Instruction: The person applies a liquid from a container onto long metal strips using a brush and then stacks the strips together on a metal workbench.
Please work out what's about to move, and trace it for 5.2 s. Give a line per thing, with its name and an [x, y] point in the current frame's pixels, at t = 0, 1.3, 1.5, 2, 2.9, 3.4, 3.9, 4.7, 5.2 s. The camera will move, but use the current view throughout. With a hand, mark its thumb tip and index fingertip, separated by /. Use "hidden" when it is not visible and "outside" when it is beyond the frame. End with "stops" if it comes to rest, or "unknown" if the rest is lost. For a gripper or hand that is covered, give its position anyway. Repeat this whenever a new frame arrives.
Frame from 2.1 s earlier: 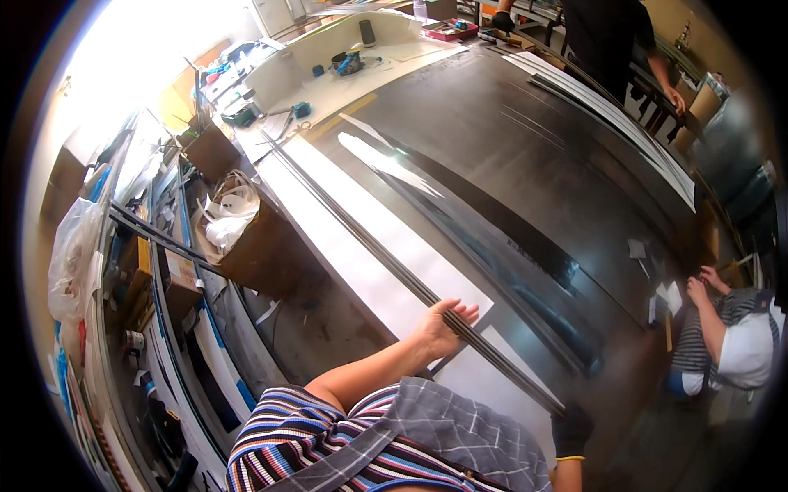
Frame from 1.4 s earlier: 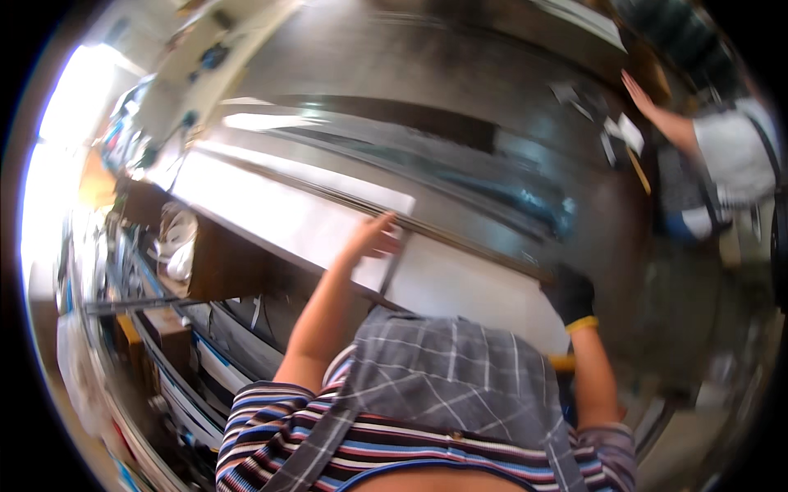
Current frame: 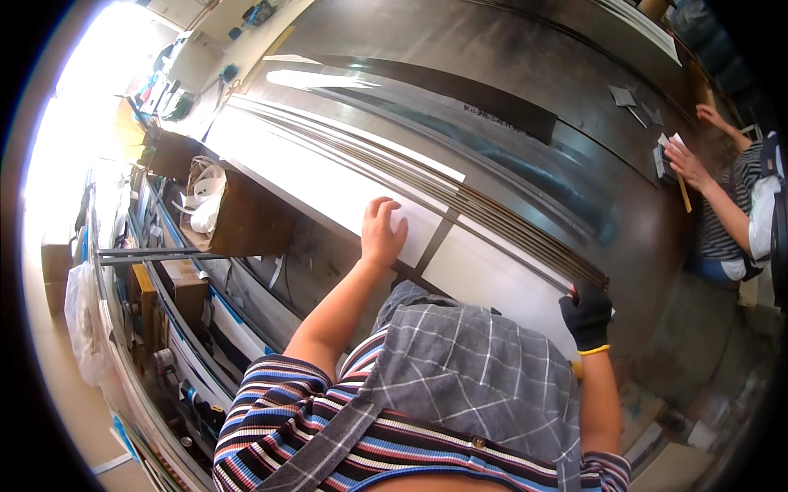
single long thin metal rod: [425, 207] [420, 222] [425, 220] [403, 189] stops
long tapered black sheet: hidden hidden hidden hidden [522, 173] [499, 219] [404, 231] [378, 224] [378, 224]
left hand: [402, 221]/[397, 206] [355, 225]/[361, 210] [353, 236]/[354, 228] [342, 256]/[345, 253] [477, 185]/[485, 164] [433, 170]/[440, 165] [299, 157]/[320, 148] [323, 180]/[318, 180] [316, 176]/[316, 175]
right hand: [566, 294]/[574, 291] [540, 303]/[549, 296] [535, 306]/[544, 299] [575, 265]/[580, 266] [602, 199]/[604, 205] [580, 288]/[590, 278] [575, 310]/[576, 306] [474, 277]/[487, 276] [472, 275]/[487, 274]

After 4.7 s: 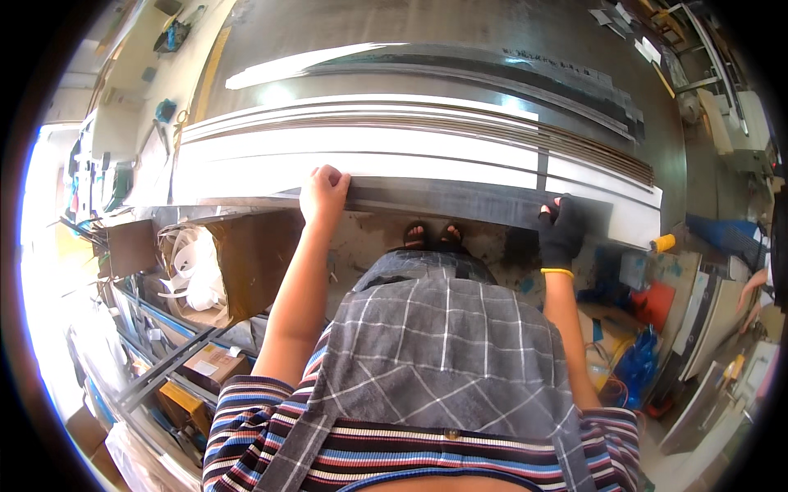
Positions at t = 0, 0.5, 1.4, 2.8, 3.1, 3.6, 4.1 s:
long tapered black sheet: [437, 198] [437, 198] [396, 205] [394, 196] [398, 226] [368, 181] [294, 182]
white tapered backing paper: hidden hidden hidden hidden [398, 226] [368, 181] [294, 182]
narrow translucent film strip: hidden [336, 178] [184, 245] hidden hidden hidden hidden
left hand: [346, 178]/[338, 181] [334, 178]/[332, 177] [138, 274]/[142, 272] [260, 215]/[264, 213] [232, 207]/[239, 185] [219, 183]/[236, 172] [224, 174]/[235, 169]
right hand: [546, 210]/[558, 204] [543, 209]/[557, 203] [556, 205]/[569, 199] [546, 216]/[544, 206] [577, 211]/[576, 201] [549, 184]/[558, 160] [248, 172]/[258, 173]

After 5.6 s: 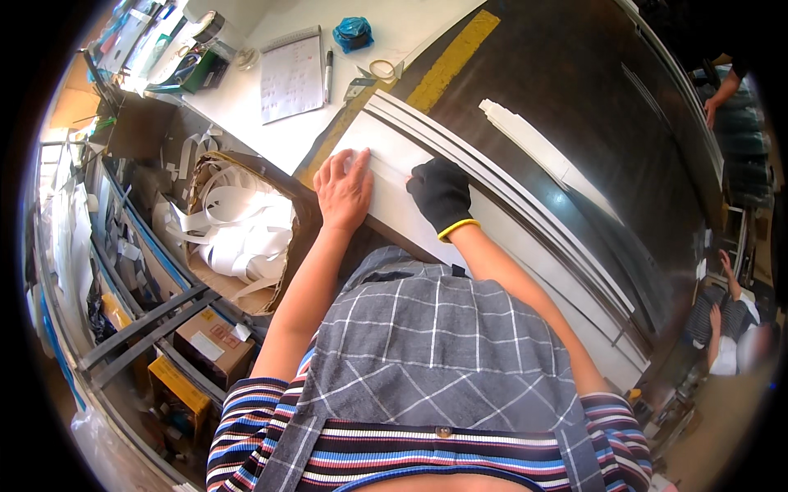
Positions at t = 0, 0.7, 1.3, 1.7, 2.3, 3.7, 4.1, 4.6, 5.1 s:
long tapered black sheet: [492, 264] [470, 256] [474, 260] [471, 256] [479, 275] [506, 292] [519, 269] stops
white tapered backing paper: [492, 264] [495, 263] [499, 267] [497, 265] [530, 297] [570, 324] [568, 320] [574, 322] [568, 318]
left hand: [366, 176]/[366, 152] [356, 171]/[356, 148] [353, 169]/[353, 147] [411, 204]/[407, 165] [424, 220]/[420, 181] [529, 303]/[547, 279] [578, 351]/[598, 339] [582, 351]/[602, 338] [579, 355]/[596, 349]
right hand: [409, 178]/[419, 182] [539, 296]/[546, 299] [549, 302]/[559, 302] [548, 300]/[559, 302] [587, 341]/[592, 331] [604, 347]/[619, 346] [603, 347]/[618, 345] [608, 350]/[612, 351] [569, 361]/[571, 358]

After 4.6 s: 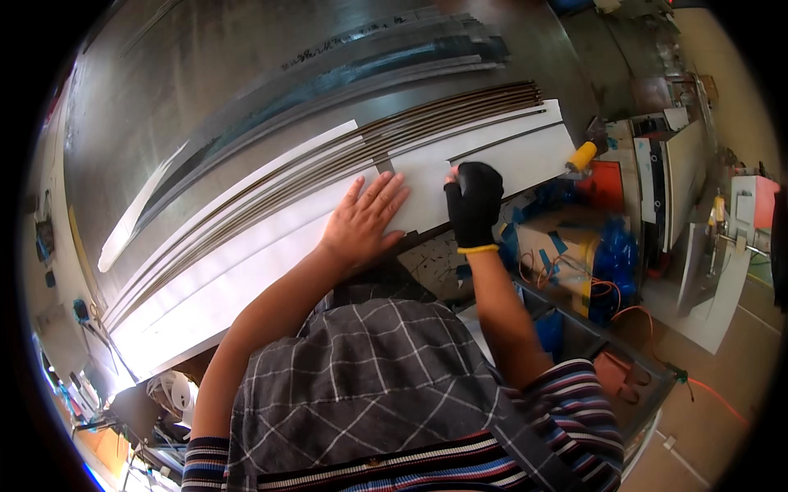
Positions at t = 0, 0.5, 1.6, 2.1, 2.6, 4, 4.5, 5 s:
white tapered backing paper: [318, 240] [312, 244] [223, 336] [189, 416] hidden hidden hidden hidden
small iron with yellow handle: [585, 153] [585, 153] [578, 168] [336, 287] [114, 399] [440, 253] [189, 374] [107, 408]
left hand: [401, 232]/[406, 187] [395, 245]/[414, 209] [214, 339]/[209, 328] [183, 412]/[172, 406] [192, 409]/[184, 401] [191, 322]/[166, 298] [170, 354]/[133, 333] [163, 413]/[146, 403]
right hand: [449, 179]/[457, 173] [397, 263]/[398, 255] [581, 161]/[592, 159] [351, 296]/[359, 284] [143, 382]/[142, 367] [444, 257]/[451, 252] [229, 373]/[243, 350] [133, 389]/[135, 374]

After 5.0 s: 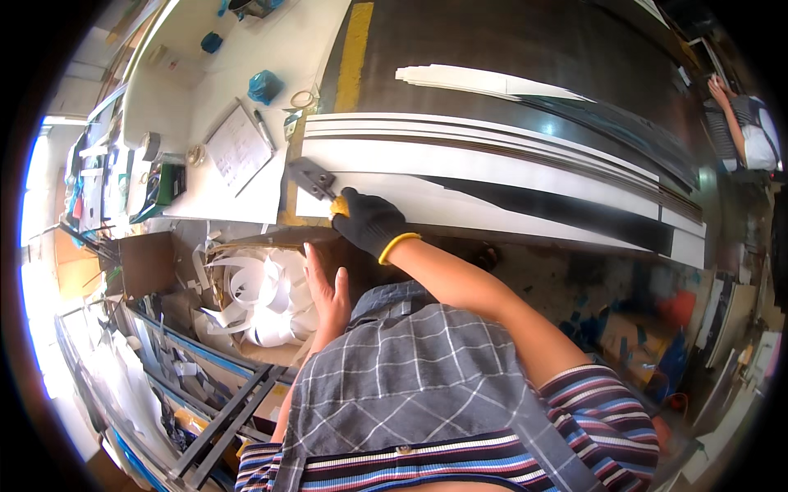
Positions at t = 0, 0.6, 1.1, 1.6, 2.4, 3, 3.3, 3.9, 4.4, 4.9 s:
single long thin metal rod: [511, 187] [511, 187] [511, 187] [511, 187] [511, 187] [511, 187] [511, 187] [511, 187] [528, 205] [540, 212]
long tapered black sheet: [536, 207] [536, 207] [536, 207] [536, 207] [536, 207] [536, 207] [536, 207] [536, 207] [537, 223] [536, 193]
small iron with yellow handle: [330, 197] [639, 247] [621, 245] [653, 244] [331, 204] [674, 255] [618, 251] [687, 262] [707, 260] [707, 260]
left hand: [343, 269]/[310, 245] [504, 222]/[506, 184] [509, 212]/[509, 183] [514, 214]/[513, 179] [340, 247]/[306, 222] [543, 216]/[546, 190] [527, 215]/[530, 186] [518, 216]/[516, 183] [540, 237]/[528, 219] [563, 256]/[549, 245]
right hand: [339, 216]/[354, 205] [621, 255]/[618, 258] [604, 262]/[610, 255] [636, 257]/[635, 258] [344, 222]/[359, 211] [659, 251]/[653, 257] [589, 266]/[594, 256] [677, 259]/[673, 265] [674, 231]/[676, 222] [681, 236]/[683, 233]

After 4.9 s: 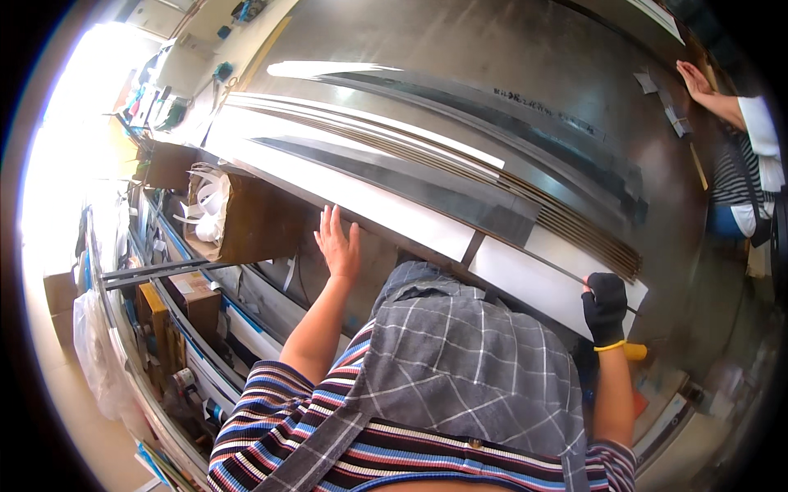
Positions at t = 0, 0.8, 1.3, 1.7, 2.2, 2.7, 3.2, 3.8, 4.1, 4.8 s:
single long thin metal rod: [425, 207] [436, 227] [433, 224] [414, 220] [405, 206] [342, 175] [237, 154] [237, 154] [279, 167] [394, 187]
long tapered black sheet: [412, 181] [419, 200] [416, 183] stops
small iron with yellow handle: [637, 352] [637, 352] [640, 352] [610, 367] [353, 222] [473, 285] [230, 169] [273, 184] [333, 224] [482, 278]
left hand: [355, 227]/[336, 207] [375, 217]/[372, 194] [376, 218]/[373, 190] [297, 183]/[291, 161] [296, 182]/[297, 159] [309, 180]/[306, 154] [234, 178]/[229, 154] [251, 173]/[246, 149] [272, 163]/[271, 144] [260, 155]/[256, 141]
right hand: [590, 289]/[591, 283] [579, 296]/[589, 295] [634, 335]/[643, 350] [589, 366]/[603, 377] [359, 255]/[384, 246] [477, 303]/[488, 302] [252, 190]/[266, 180] [291, 209]/[313, 205] [349, 244]/[372, 249] [478, 283]/[490, 287]

